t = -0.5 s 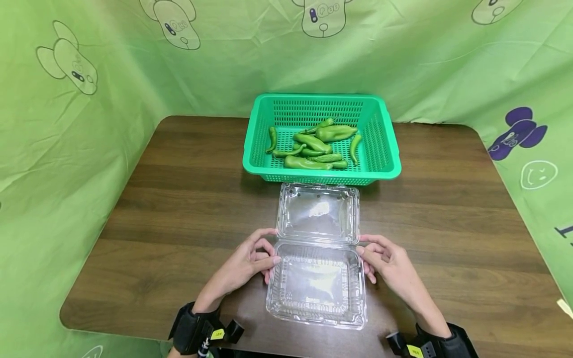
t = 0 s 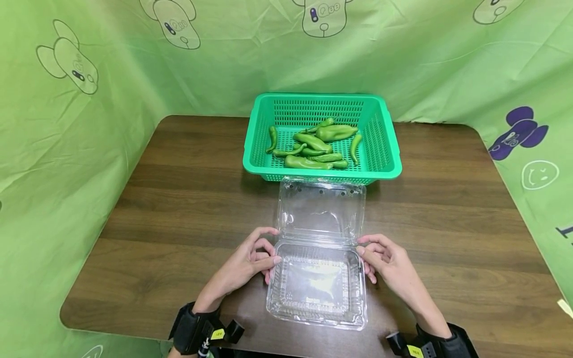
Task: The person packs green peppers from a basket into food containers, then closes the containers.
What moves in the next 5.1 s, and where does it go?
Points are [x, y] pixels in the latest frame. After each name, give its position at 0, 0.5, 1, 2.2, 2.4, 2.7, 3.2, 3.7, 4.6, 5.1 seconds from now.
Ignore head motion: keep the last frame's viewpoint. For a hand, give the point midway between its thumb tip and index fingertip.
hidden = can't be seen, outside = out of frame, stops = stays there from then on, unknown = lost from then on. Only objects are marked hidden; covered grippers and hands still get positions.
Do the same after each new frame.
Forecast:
clear plastic clamshell container: [319, 255] [318, 253] [317, 252] [305, 238] [298, 234] [293, 232] [289, 228] [281, 224] [274, 219] [273, 218]
left hand: [284, 248] [285, 248] [286, 242] [275, 235] [270, 232] [264, 231] [260, 229] [253, 225] [246, 220] [247, 220]
right hand: [364, 248] [363, 245] [361, 242] [361, 232] [362, 233] [352, 231] [331, 226] [323, 221] [336, 195] [342, 138]

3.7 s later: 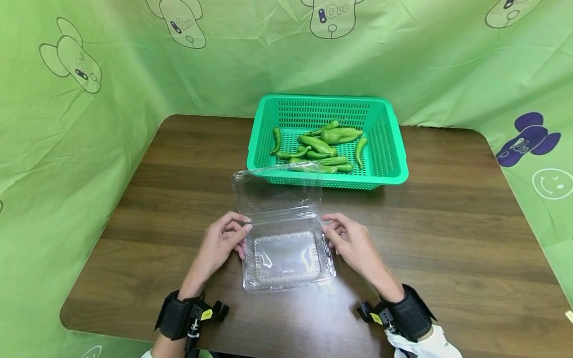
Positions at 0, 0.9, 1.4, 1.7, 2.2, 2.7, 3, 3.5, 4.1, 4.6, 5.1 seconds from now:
clear plastic clamshell container: [285, 228] [277, 223] stops
right hand: [328, 225] [342, 200] [349, 141] [342, 148] [343, 162] [340, 166] [340, 167] [347, 169] [348, 168] [349, 167] [353, 164]

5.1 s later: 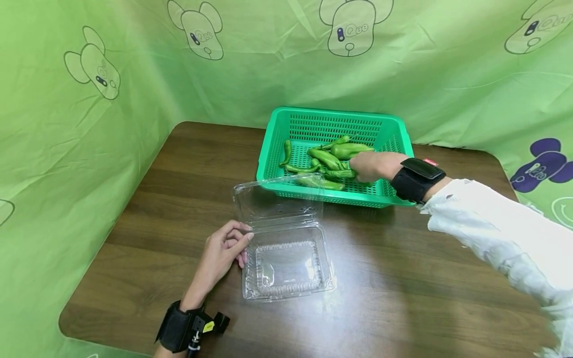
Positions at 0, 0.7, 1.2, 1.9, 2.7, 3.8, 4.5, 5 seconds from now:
pair of green peppers: [342, 174] [349, 169] [354, 163] [359, 158] [357, 188] [296, 263] [291, 280] [293, 284]
right hand: [365, 180] [369, 177] [375, 172] [379, 170] [371, 201] [315, 266] [312, 281] [315, 282]

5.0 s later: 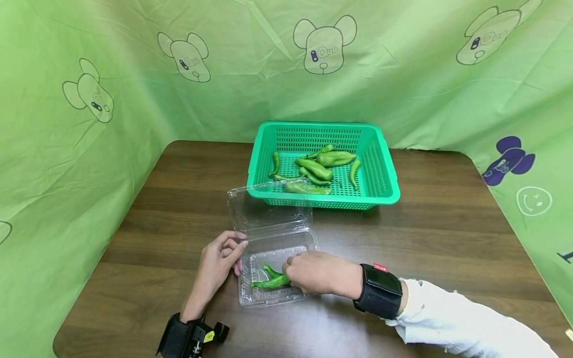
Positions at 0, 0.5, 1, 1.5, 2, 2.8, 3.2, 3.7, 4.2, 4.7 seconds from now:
right hand: [303, 282] [301, 285] [302, 287] [299, 287] [299, 289] [296, 284] [296, 282] [296, 279] [306, 254] [345, 166]

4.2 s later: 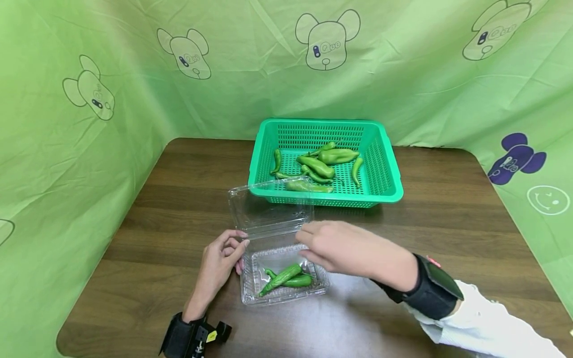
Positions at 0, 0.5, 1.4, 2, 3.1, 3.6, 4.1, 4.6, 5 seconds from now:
slender curved green pepper: [355, 171] [355, 171] [355, 171] [355, 171] [352, 172] [352, 172] [352, 172] [353, 167] [350, 160]
right hand: [307, 253] [347, 164] [360, 145] [365, 153] [359, 166] unknown

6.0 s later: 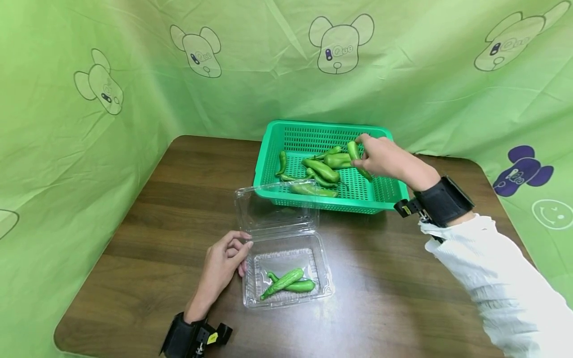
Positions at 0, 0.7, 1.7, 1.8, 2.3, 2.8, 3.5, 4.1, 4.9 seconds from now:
slender curved green pepper: [357, 160] [339, 182] [291, 240] [287, 246] [273, 264] [269, 267] [268, 263] [270, 258] [270, 258]
right hand: [360, 151] [339, 180] [288, 240] [284, 247] [282, 264] [281, 266] [283, 270] [288, 264] [287, 263]

